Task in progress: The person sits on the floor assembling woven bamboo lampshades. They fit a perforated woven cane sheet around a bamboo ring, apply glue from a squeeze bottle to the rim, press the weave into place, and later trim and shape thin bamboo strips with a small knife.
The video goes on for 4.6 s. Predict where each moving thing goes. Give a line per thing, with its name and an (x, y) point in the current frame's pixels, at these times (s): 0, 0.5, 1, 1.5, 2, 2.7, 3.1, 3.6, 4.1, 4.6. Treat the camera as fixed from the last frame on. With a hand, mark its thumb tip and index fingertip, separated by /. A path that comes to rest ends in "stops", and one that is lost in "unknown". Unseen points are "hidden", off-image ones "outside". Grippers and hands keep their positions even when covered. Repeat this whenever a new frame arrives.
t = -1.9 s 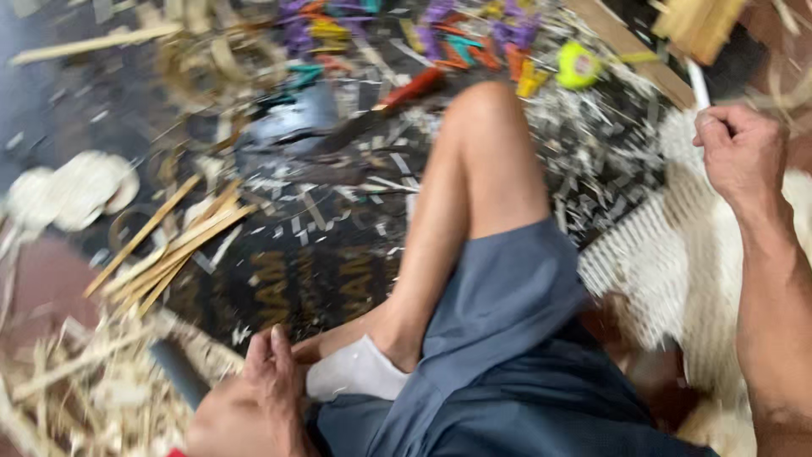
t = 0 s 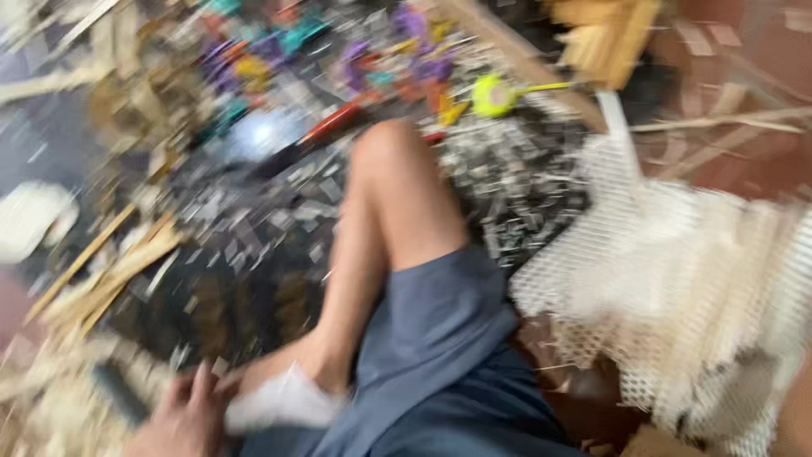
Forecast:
white perforated woven cane strip: hidden (220, 175) (122, 416) (138, 413) (119, 357) (126, 354) (124, 380) outside outside (184, 310)
large black scissors: hidden (266, 161) (266, 161) (271, 179) (234, 232) (214, 291) (198, 301) (79, 409) (211, 237) (197, 232)
left hand: (204, 367)/(199, 372) (318, 305)/(308, 288) (144, 408)/(139, 378) (174, 360)/(169, 338) (151, 316)/(155, 291) (172, 300)/(159, 287) (164, 322)/(156, 305) (124, 423)/(114, 407) outside (222, 313)/(206, 288)

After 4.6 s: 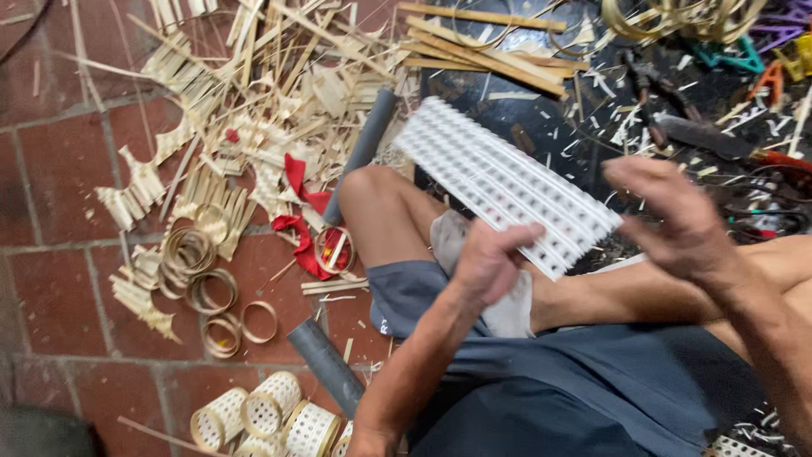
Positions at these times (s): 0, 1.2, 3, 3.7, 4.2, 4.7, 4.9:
white perforated woven cane strip: (505, 185) (491, 281) (452, 241) (454, 253) (455, 241) (465, 243) (474, 229)
bamboo ring: (482, 20) hidden hidden (459, 247) (456, 247) (476, 220) (484, 222)
left hand: (534, 230)/(535, 191) (468, 326)/(497, 259) (464, 269)/(423, 201) (472, 277)/(433, 220) (471, 279)/(434, 210) (469, 306)/(426, 204) (495, 265)/(452, 195)
right hand: (620, 222)/(613, 188) (509, 268)/(489, 252) (543, 58)/(538, 61) (476, 226)/(470, 217) (467, 263)/(467, 243) (514, 219)/(491, 206) (517, 215)/(503, 198)

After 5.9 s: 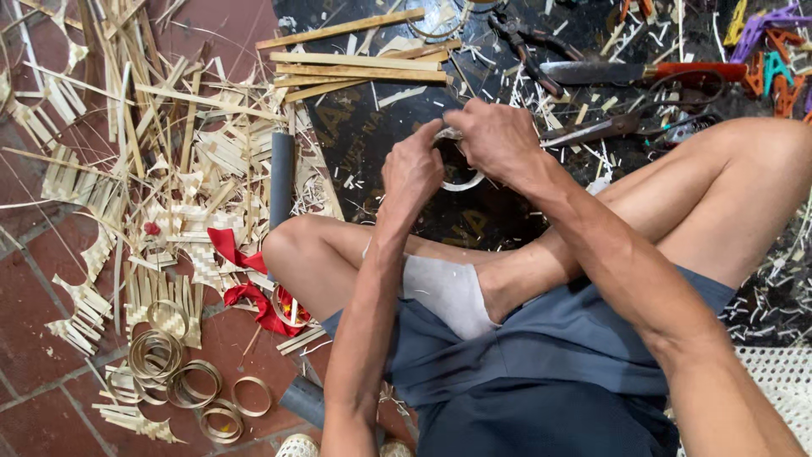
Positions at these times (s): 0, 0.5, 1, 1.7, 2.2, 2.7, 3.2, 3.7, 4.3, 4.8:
bamboo ring: (435, 15) (435, 15) (435, 15) (468, 48) (481, 138) (470, 163) (462, 163) (459, 158) (459, 163) (466, 160)
left hand: (429, 147)/(437, 122) (437, 152)/(443, 121) (439, 149)/(435, 120) (405, 126)/(405, 98) (432, 165)/(432, 135) (431, 159)/(424, 140) (436, 161)/(423, 143) (433, 153)/(431, 139) (437, 144)/(437, 126) (442, 151)/(437, 120)
right hand: (466, 141)/(456, 119) (463, 129)/(460, 122) (459, 121)/(457, 87) (530, 48)/(507, 62) (538, 135)/(507, 133) (493, 136)/(486, 117) (479, 138)/(481, 125) (467, 127)/(465, 114) (467, 128)/(471, 128) (474, 151)/(487, 107)

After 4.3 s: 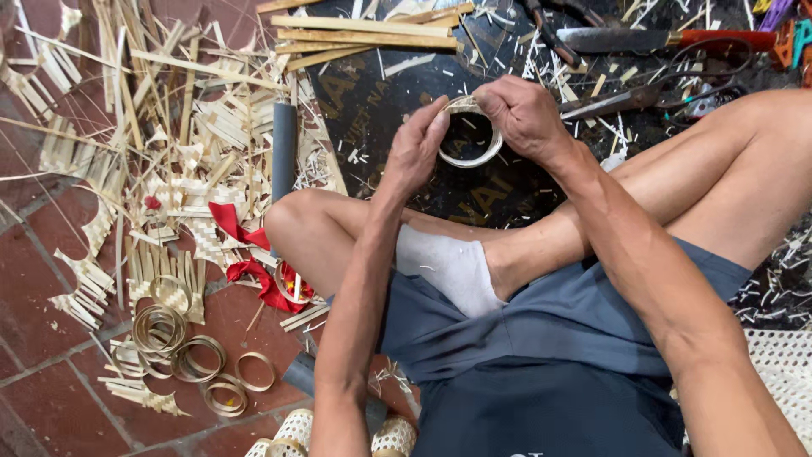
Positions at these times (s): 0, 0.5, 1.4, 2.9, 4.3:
left hand: (445, 115)/(445, 97) (450, 124)/(446, 90) (453, 101)/(452, 106) (466, 99)/(470, 93) (427, 130)/(436, 127)
right hand: (478, 98)/(481, 99) (484, 123)/(499, 75) (490, 95)/(490, 95) (483, 96)/(494, 97) (488, 109)/(484, 115)

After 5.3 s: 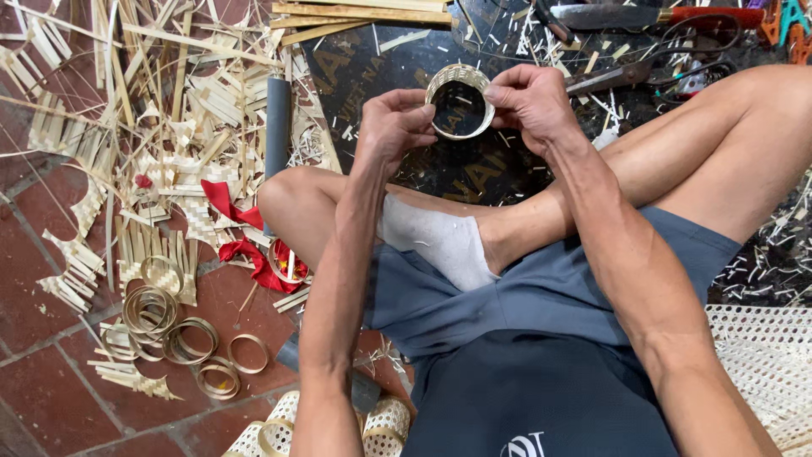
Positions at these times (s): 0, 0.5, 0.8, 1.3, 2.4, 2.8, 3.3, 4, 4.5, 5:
white perforated woven cane strip: (459, 103) (467, 106) (470, 103) (469, 108) (488, 122) (487, 117) (486, 111) (486, 115) (474, 102) (469, 101)
bamboo ring: (459, 107) (467, 107) (470, 106) (469, 109) (487, 123) (487, 118) (486, 112) (486, 116) (473, 103) (469, 103)
left hand: (433, 106)/(435, 96) (439, 68)/(442, 62) (443, 78)/(444, 77) (450, 73)/(449, 81) (450, 125)/(443, 109) (461, 145)/(451, 114) (455, 100)/(453, 94) (461, 136)/(453, 113) (453, 126)/(447, 108) (411, 125)/(407, 113)
right hand: (488, 87)/(492, 88) (485, 79)/(490, 66) (501, 61)/(499, 69) (482, 68)/(483, 67) (530, 100)/(525, 97) (509, 134)/(510, 112) (511, 83)/(507, 83) (510, 125)/(517, 109) (501, 96)/(509, 79) (537, 32)/(539, 24)

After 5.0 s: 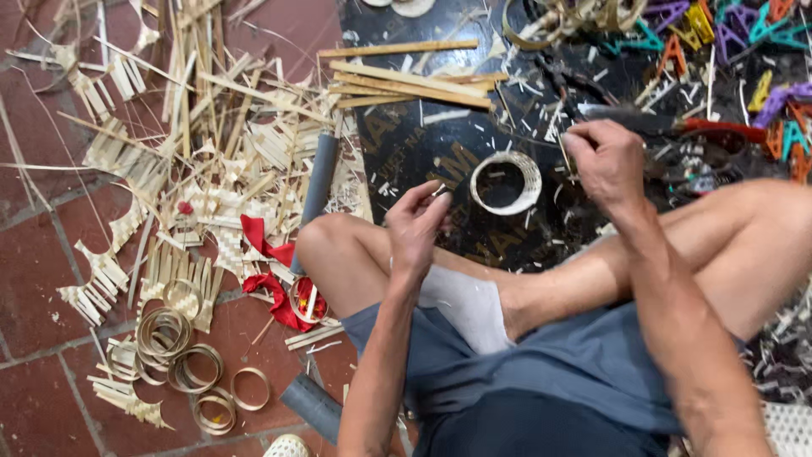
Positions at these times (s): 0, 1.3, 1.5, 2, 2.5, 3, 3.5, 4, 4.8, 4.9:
red-handled knife: (675, 126) (675, 126) (675, 126) (687, 95) (646, 299) (601, 376) (592, 384) (580, 397) (530, 315) (568, 285)
flat bamboo strip: (397, 48) (381, 157) (397, 167) (430, 190) (458, 241) (496, 285) (500, 293) (462, 289) (392, 329) (382, 318)
left hand: (445, 195)/(442, 183) (315, 141)/(316, 123) (333, 143)/(333, 120) (422, 179)/(417, 160) (494, 261)/(503, 241) (542, 338)/(551, 322) (547, 355)/(552, 336) (531, 379)/(535, 357) (349, 383)/(364, 331) (299, 406)/(334, 357)
right hand: (566, 132)/(569, 125) (480, 197)/(478, 190) (501, 199)/(494, 192) (666, 97)/(670, 84) (678, 302)/(620, 236) (630, 401)/(557, 338) (614, 415)/(558, 351) (603, 414)/(567, 415) (542, 303)/(519, 318) (587, 264)/(549, 254)

